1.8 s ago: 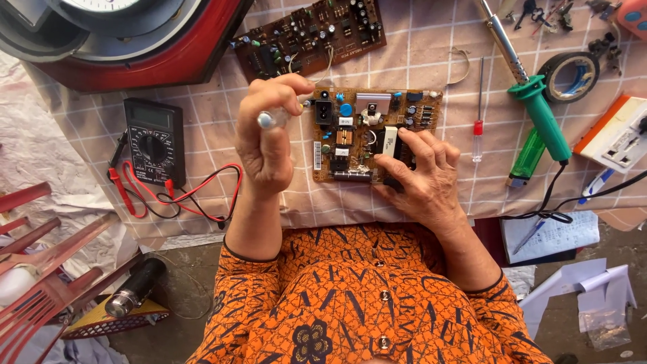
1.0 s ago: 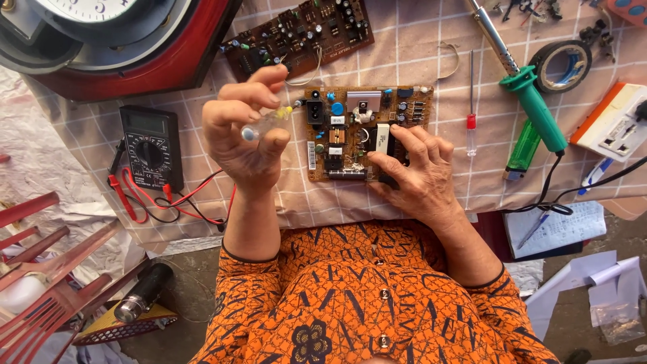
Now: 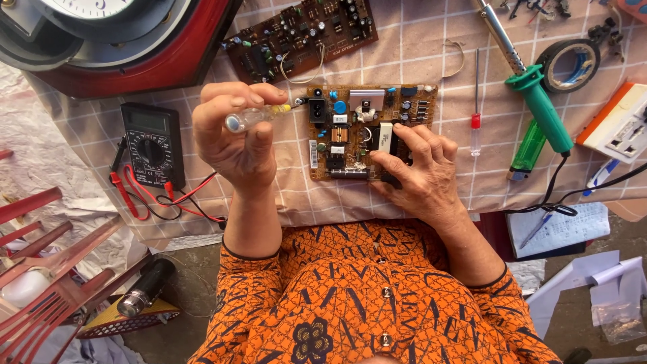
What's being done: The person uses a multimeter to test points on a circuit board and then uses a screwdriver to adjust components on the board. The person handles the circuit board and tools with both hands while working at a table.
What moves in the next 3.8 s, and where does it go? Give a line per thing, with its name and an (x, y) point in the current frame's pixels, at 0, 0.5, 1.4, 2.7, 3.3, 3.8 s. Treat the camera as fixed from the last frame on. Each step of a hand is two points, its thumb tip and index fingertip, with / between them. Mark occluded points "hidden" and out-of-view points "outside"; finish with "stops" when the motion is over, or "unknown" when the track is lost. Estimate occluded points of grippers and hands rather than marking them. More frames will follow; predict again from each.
clear and yellow screwdriver: (260, 114) (260, 110) (259, 110) (273, 108) (271, 123) (277, 121)
left hand: (266, 126)/(240, 101) (266, 119)/(249, 93) (261, 122)/(245, 90) (272, 130)/(262, 96) (295, 132)/(272, 112) (289, 130)/(271, 105)

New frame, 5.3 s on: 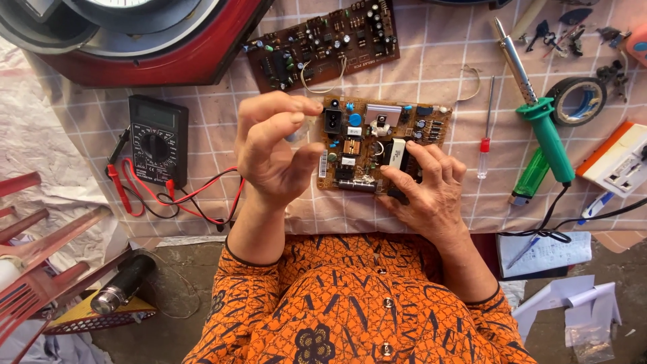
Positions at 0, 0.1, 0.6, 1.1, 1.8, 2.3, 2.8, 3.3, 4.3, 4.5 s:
clear and yellow screwdriver: (300, 128) (305, 125) (299, 133) (297, 132) (290, 118) (294, 125) (296, 122) (298, 119) (315, 126) (317, 112)
left hand: (323, 144)/(305, 113) (319, 134)/(305, 113) (320, 147)/(305, 115) (314, 143)/(311, 115) (278, 123)/(296, 94) (295, 128)/(318, 138) (288, 113)/(307, 117) (312, 126)/(327, 138) (317, 149)/(334, 128) (282, 119)/(300, 97)

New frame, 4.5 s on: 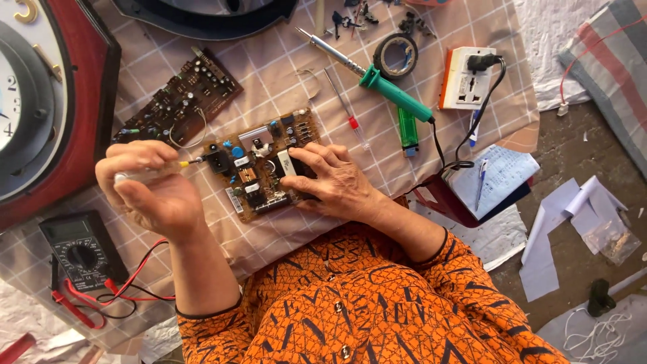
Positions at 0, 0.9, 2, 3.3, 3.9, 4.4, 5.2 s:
clear and yellow screwdriver: (157, 171) (348, 196) (376, 101) (360, 128) (348, 131) (320, 141) (329, 136)
light brown power supply circuit board: (270, 162) (264, 178) (284, 159) (283, 153) (278, 156) (281, 161) (281, 163)
left hand: (115, 190)/(143, 166) (334, 221)/(315, 147) (308, 184)/(284, 122) (306, 180)/(283, 116) (307, 182)/(281, 116) (305, 183)/(280, 122) (311, 183)/(280, 118)
right hand: (290, 201)/(281, 179) (365, 211)/(356, 180) (387, 97)/(409, 80) (360, 138)/(371, 126) (348, 140)/(361, 127) (310, 145)/(320, 132) (317, 140)/(332, 131)

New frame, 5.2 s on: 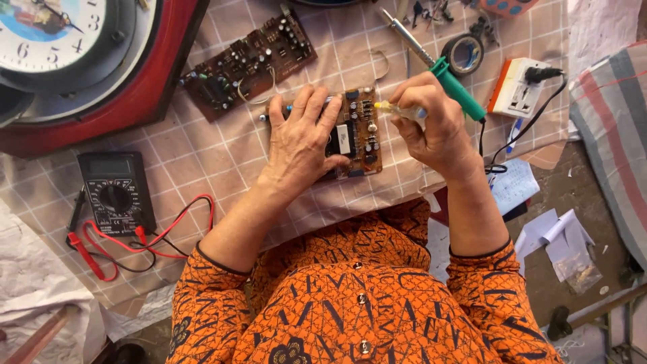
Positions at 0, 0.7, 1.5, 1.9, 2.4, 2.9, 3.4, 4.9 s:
clear and yellow screwdriver: (400, 110) (431, 134) (385, 131) (381, 129) (386, 137) (381, 133) hidden (380, 127)
left hand: (349, 164)/(338, 92) (309, 187)/(271, 128) (296, 195)/(257, 143) (401, 136)/(389, 105) (410, 146)/(418, 124) (383, 133)/(393, 115) (389, 142)/(398, 130) (382, 136)/(388, 116)
right hand: (387, 113)/(405, 106) (444, 138)/(453, 132) (364, 124)/(390, 122) (356, 124)/(382, 122) (369, 140)/(376, 115) (407, 124)/(400, 117) (360, 139)/(359, 126) (381, 115)/(375, 108)

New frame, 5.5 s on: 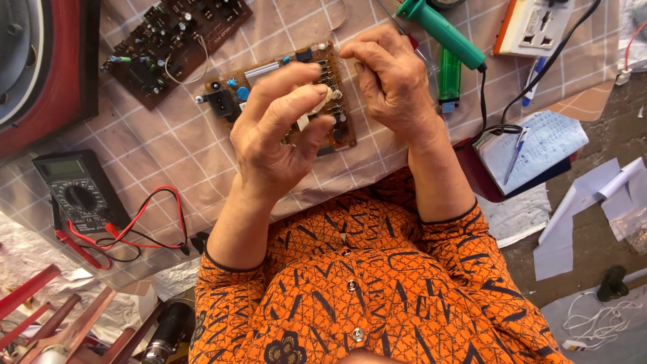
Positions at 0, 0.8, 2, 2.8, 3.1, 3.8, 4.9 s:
clear and yellow screwdriver: (319, 102) (298, 120) (289, 157) (291, 153) (289, 158) (298, 139) (320, 135)
left hand: (336, 115)/(324, 92) (289, 130)/(283, 123) (286, 174)/(269, 170) (291, 168)/(277, 167) (300, 173)/(278, 164) (291, 154)/(284, 142) (318, 162)/(324, 151)
right hand: (356, 60)/(342, 55) (354, 62)/(339, 55) (352, 62)/(334, 58) stops

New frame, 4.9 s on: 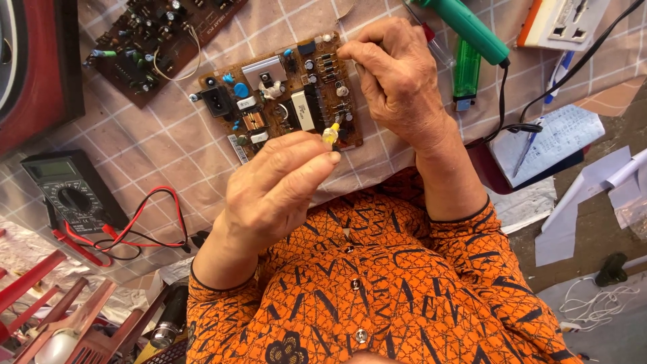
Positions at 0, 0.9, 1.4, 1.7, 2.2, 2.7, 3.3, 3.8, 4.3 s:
clear and yellow screwdriver: (330, 138) (339, 147) (342, 145) (343, 158) (325, 164) (319, 159) (335, 147) (346, 138) (384, 110)
light brown power supply circuit board: (282, 103) (282, 105) (284, 104) (285, 103) (285, 113) (282, 112) (261, 135) (205, 183) (267, 140)
left hand: (327, 166)/(334, 155) (360, 179)/(355, 163) (343, 187)/(355, 181) (351, 194)/(351, 188) (327, 193)/(321, 185) (323, 175)/(312, 171) (359, 198)/(385, 175) (278, 195)/(241, 159) (227, 160)/(199, 136)
right hand: (361, 60)/(340, 52) (365, 65)/(341, 54) (364, 60)/(341, 55) (363, 61)/(342, 53) (364, 62)/(341, 52) (363, 61)/(339, 54) (351, 73)/(334, 74) (327, 144)/(339, 129) (374, 131)/(380, 102)

